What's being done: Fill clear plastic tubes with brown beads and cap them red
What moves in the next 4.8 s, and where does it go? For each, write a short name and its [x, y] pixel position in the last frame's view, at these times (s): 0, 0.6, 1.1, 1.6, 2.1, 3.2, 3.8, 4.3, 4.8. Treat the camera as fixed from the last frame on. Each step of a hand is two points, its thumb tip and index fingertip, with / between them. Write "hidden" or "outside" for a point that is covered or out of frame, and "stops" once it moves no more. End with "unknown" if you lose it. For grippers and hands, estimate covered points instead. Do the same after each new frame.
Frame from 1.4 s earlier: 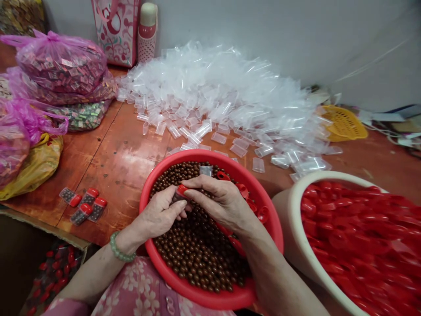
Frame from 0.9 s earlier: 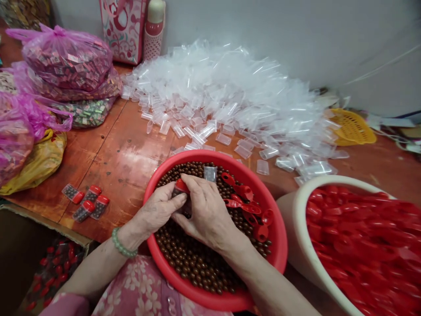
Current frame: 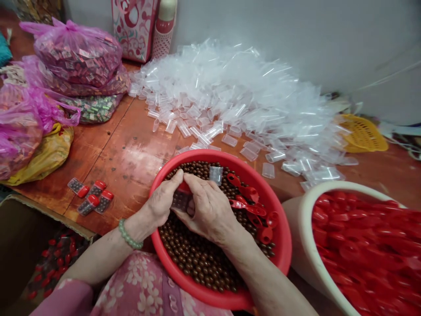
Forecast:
clear plastic tube: [182, 201] hidden hidden [104, 185] stops
red plastic cap: [184, 188] [135, 180] [107, 176] [114, 181] stops
clear plastic tube: [216, 175] [216, 175] [217, 172] [209, 176] hidden [194, 195] [198, 194] [199, 196] [197, 197]
red plastic cap: hidden hidden hidden hidden hidden hidden [245, 226] [251, 226] [236, 224]
left hand: [181, 170]/[198, 181] [170, 182]/[179, 190] [113, 176]/[106, 177] [169, 181]/[171, 173] [184, 183]/[192, 173] [203, 202]/[207, 182] [204, 206]/[210, 194] [211, 208]/[212, 203] [207, 208]/[209, 199]
right hand: [176, 202]/[181, 174] [173, 203]/[170, 181] [210, 180]/[225, 174] [207, 181]/[206, 170] [218, 191]/[208, 192] [195, 201]/[185, 197] [223, 188]/[215, 179] [242, 212]/[238, 211] [230, 226]/[225, 222]

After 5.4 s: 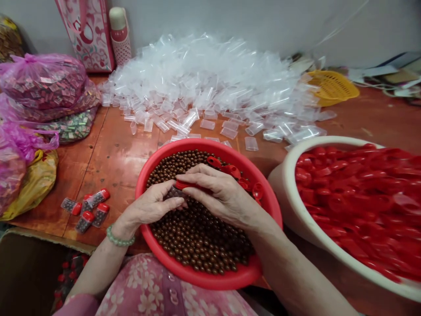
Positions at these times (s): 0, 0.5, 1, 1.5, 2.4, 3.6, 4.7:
clear plastic tube: [175, 194] [172, 189] [166, 190] [163, 186] [167, 188] [174, 199] [176, 198]
red plastic cap: [184, 185] [210, 168] [194, 179] [179, 195] [189, 191] [173, 187] [175, 186]
left hand: [190, 202]/[189, 198] [186, 196]/[184, 187] [189, 199]/[177, 190] [179, 189]/[174, 186] [182, 194]/[179, 185] [188, 204]/[180, 210] [189, 206]/[180, 209]
right hand: [187, 188]/[173, 181] [208, 173]/[200, 160] [198, 177]/[198, 168] [184, 198]/[176, 190] [187, 194]/[191, 187] [177, 190]/[180, 190] [177, 188]/[178, 188]

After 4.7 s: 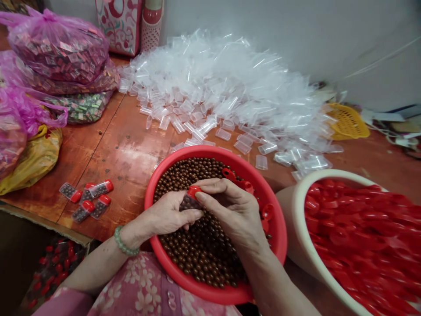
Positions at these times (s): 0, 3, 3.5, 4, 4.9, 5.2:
clear plastic tube: [189, 203] [69, 218] stops
red plastic cap: [195, 191] [74, 207] stops
clear plastic tube: hidden hidden [145, 117] [190, 178] [189, 187] [189, 189]
left hand: [208, 216]/[195, 216] [151, 123]/[143, 110] [153, 119]/[152, 119] [191, 178]/[190, 173] [184, 182]/[181, 166] [184, 177]/[183, 166]

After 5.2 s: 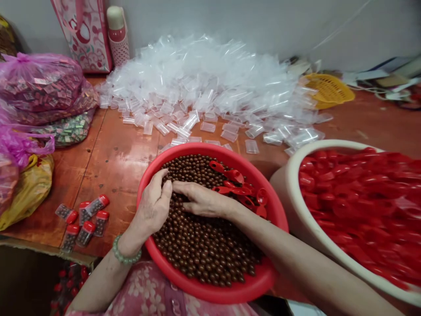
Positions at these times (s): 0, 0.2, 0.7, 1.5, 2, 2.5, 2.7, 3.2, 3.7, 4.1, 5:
clear plastic tube: [176, 192] [177, 194] [179, 189] [184, 199] [184, 199] [181, 196] [179, 194] [177, 199] [175, 202] [169, 202] [169, 200]
red plastic cap: hidden hidden hidden [219, 188] [210, 186] [207, 191] [206, 189] [180, 188] [179, 192] [174, 192] [172, 188]
left hand: [169, 182]/[169, 170] [167, 180]/[170, 172] [188, 197]/[189, 179] [201, 208]/[199, 203] [201, 209]/[198, 201] [192, 203]/[193, 197] [193, 202]/[191, 194] [196, 210]/[192, 199] [194, 207]/[188, 203] [173, 178]/[179, 195] [162, 171]/[189, 183]
right hand: [181, 204]/[163, 197] [178, 205]/[165, 190] [184, 200]/[168, 183] [228, 193]/[217, 189] [217, 193]/[202, 181] [216, 197]/[199, 189] [217, 194]/[204, 187] [188, 195]/[184, 197] [184, 209]/[180, 199] [183, 206]/[174, 197] [163, 212]/[163, 178]

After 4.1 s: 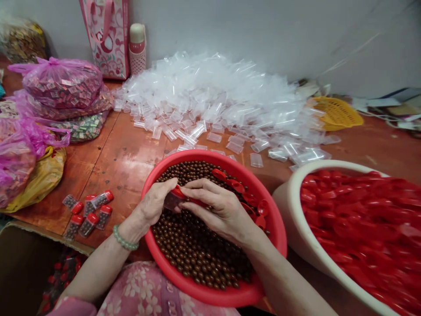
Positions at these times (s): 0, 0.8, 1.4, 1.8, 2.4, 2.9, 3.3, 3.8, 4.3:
clear plastic tube: [172, 201] [172, 199] [170, 207] [177, 203] [179, 210] [115, 199] [81, 193] stops
red plastic cap: [178, 191] [175, 187] [171, 194] [177, 189] [131, 186] [99, 183] [94, 185] [89, 187] [89, 187]
left hand: [178, 177]/[182, 194] [169, 169]/[193, 185] [173, 172]/[189, 192] [177, 172]/[194, 187] [184, 190]/[181, 204] [96, 184]/[101, 185] [119, 166]/[115, 163] [162, 135]/[159, 128] [160, 159]/[159, 159]
right hand: [185, 204]/[178, 195] [166, 209]/[169, 177] [166, 209]/[168, 186] [174, 205]/[174, 185] [172, 204]/[174, 199] [181, 201]/[180, 190] [209, 184]/[213, 177] [218, 180]/[218, 177] [203, 185]/[203, 185]

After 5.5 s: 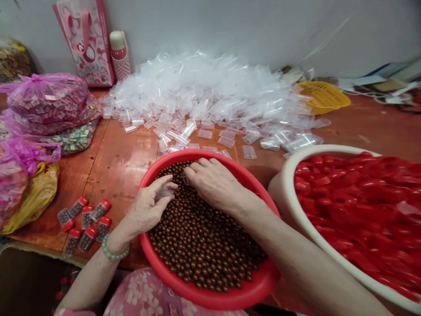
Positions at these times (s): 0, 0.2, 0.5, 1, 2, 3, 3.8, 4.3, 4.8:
clear plastic tube: [165, 191] [166, 191] [162, 186] [167, 189] [193, 221] [173, 201] [183, 218] [182, 212] [186, 212]
clear plastic tube: hidden hidden hidden [189, 201] [209, 193] hidden [183, 198] hidden hidden
left hand: [172, 198]/[175, 177] [172, 198]/[176, 175] [168, 190]/[170, 179] [171, 196]/[175, 178] [191, 231]/[204, 219] [181, 210]/[187, 193] [189, 224]/[196, 216] [194, 225]/[196, 211] [203, 227]/[201, 212]
right hand: [191, 178]/[188, 177] [183, 188]/[179, 190] [180, 209]/[163, 199] [189, 211]/[176, 197] [206, 203]/[201, 184] [186, 207]/[179, 196] [232, 183]/[221, 176] [215, 186]/[212, 182] [219, 199]/[207, 181]

